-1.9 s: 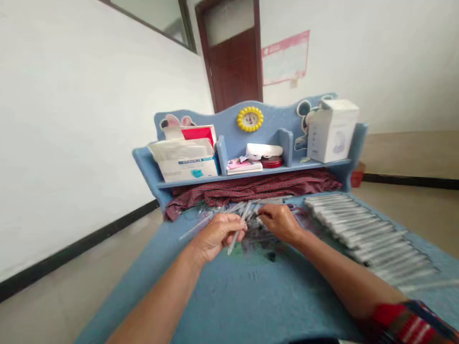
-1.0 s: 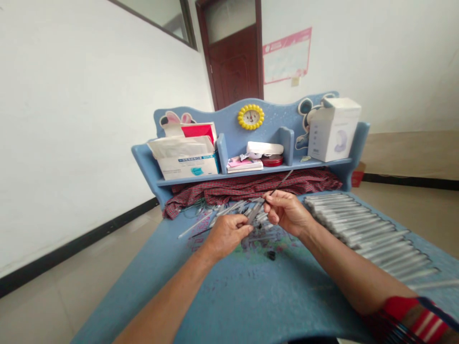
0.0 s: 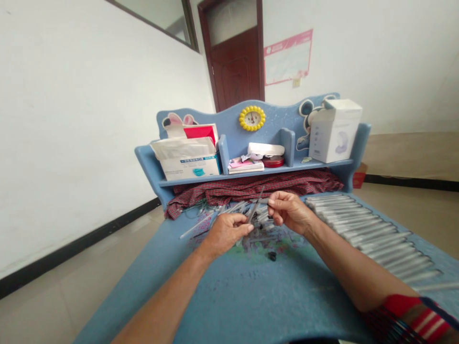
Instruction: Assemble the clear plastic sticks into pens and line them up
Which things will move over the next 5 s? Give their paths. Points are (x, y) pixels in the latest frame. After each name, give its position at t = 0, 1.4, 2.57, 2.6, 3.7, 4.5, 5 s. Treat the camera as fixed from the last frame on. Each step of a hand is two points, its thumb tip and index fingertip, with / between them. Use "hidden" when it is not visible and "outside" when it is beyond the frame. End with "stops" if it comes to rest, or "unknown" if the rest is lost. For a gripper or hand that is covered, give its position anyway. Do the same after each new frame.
clear plastic pen barrel: (252, 215) (253, 228) (256, 229) (256, 229) (256, 229) (256, 230) (253, 223)
left hand: (252, 227)/(247, 236) (254, 235)/(251, 247) (254, 241)/(250, 246) (254, 242)/(250, 246) (254, 242)/(250, 246) (253, 243)/(250, 245) (251, 235)/(245, 237)
right hand: (269, 203)/(273, 204) (269, 212)/(269, 210) (265, 217)/(273, 230) (264, 217)/(274, 231) (264, 212)/(274, 231) (261, 217)/(274, 232) (264, 205)/(272, 223)

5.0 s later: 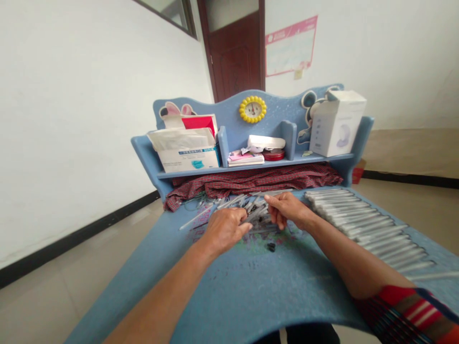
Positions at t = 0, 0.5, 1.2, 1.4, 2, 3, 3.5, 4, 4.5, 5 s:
clear plastic pen barrel: (252, 215) (235, 228) (228, 198) (229, 200) (232, 203) (230, 198) (233, 215) (246, 222) (339, 192) hidden
left hand: (250, 227)/(244, 229) (248, 219)/(243, 227) (236, 197)/(234, 202) (238, 199)/(236, 202) (241, 203)/(238, 204) (241, 199)/(238, 204) (245, 204)/(242, 209) (256, 207)/(254, 216) (263, 219)/(257, 232) (264, 223)/(256, 237)
right hand: (264, 198)/(271, 215) (273, 221)/(271, 219) (254, 227)/(256, 230) (253, 226)/(255, 227) (248, 224)/(251, 226) (244, 220)/(250, 227) (243, 223)/(232, 218) (257, 229)/(249, 224) (356, 198)/(353, 198) (367, 211)/(364, 211)

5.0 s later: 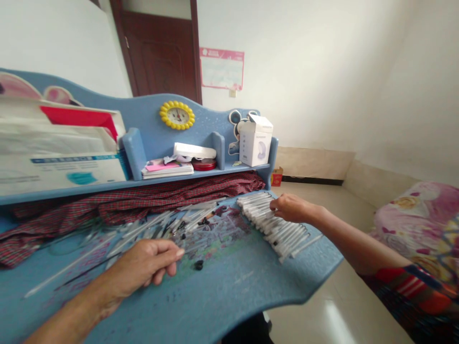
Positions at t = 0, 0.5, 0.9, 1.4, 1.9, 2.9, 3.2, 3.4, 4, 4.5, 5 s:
clear pen with black tip: (306, 246) (306, 246) (306, 246) (300, 255) (229, 226) (188, 232) (185, 232) (185, 235) (179, 243) (176, 244) (162, 250)
left hand: (187, 250)/(177, 270) (188, 255)/(177, 273) (186, 258)/(177, 274) (188, 259)/(178, 275) (180, 259)/(173, 271) (159, 251)/(159, 254) (164, 253)/(160, 257) (163, 254)/(159, 258) (161, 261)/(165, 259) (163, 254)/(162, 257) (156, 241)/(153, 245)
right hand: (277, 214)/(276, 214) (279, 220)/(274, 220) (287, 234)/(284, 238) (288, 235)/(286, 238) (243, 224)/(239, 220) (202, 230)/(204, 226) (193, 233)/(196, 229) (191, 237)/(193, 232) (196, 237)/(199, 233) (199, 241)/(203, 238) (187, 255)/(190, 261)

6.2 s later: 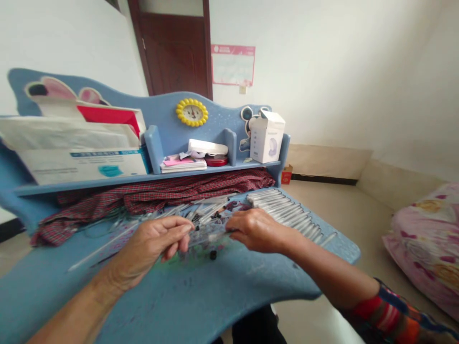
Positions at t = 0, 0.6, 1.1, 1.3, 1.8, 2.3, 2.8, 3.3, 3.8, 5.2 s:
clear pen with black tip: (214, 235) (313, 253) (323, 251) (328, 250) hidden hidden hidden hidden hidden hidden
clear plastic pen barrel: hidden hidden hidden hidden hidden hidden (159, 216) (162, 214) (169, 221) (171, 233)
left hand: (192, 230)/(194, 232) (198, 237)/(194, 244) (181, 234)/(179, 241) (166, 232)/(165, 240) (144, 236)/(146, 241) (148, 238)/(146, 242) (156, 227)/(155, 228) (160, 226)/(163, 215) (166, 232)/(170, 222) (155, 247)/(161, 243)
right hand: (233, 237)/(232, 237) (305, 231)/(303, 239) unknown

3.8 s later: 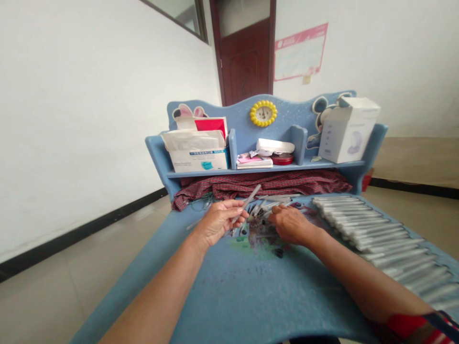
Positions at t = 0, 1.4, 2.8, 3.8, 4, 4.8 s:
clear plastic pen barrel: (245, 204) (245, 215) (260, 219) (254, 221) (249, 214) (252, 231)
thin ink refill: hidden hidden (293, 190) (271, 206) hidden hidden
left hand: (243, 213)/(245, 205) (234, 222)/(239, 220) (253, 217)/(248, 227) (260, 225)/(263, 226) (254, 218)/(257, 217) (264, 235)/(260, 231)
right hand: (278, 224)/(274, 224) (267, 221)/(268, 225) (289, 185)/(289, 190) (269, 213)/(267, 214) (286, 248)/(287, 249) (275, 240)/(271, 240)

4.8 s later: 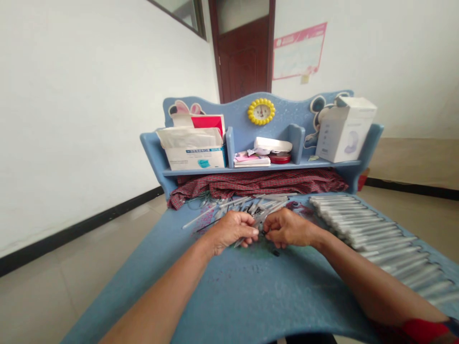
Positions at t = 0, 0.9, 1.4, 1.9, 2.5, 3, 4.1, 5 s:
clear plastic pen barrel: (248, 230) (248, 218) (250, 218) (254, 219) (257, 223) (255, 222) (258, 224) (249, 211)
left hand: (260, 234)/(257, 230) (257, 222)/(255, 220) (257, 228)/(258, 227) (255, 230)/(255, 232) (253, 235)/(256, 240) (252, 234)/(255, 237) (254, 232)/(255, 234) (249, 222)/(243, 223)
right hand: (271, 239)/(268, 239) (263, 214)/(262, 216) (271, 205)/(270, 207) (270, 214)/(271, 216) (269, 213)/(276, 227) (267, 215)/(273, 225) (266, 214)/(281, 229) (273, 208)/(277, 221)

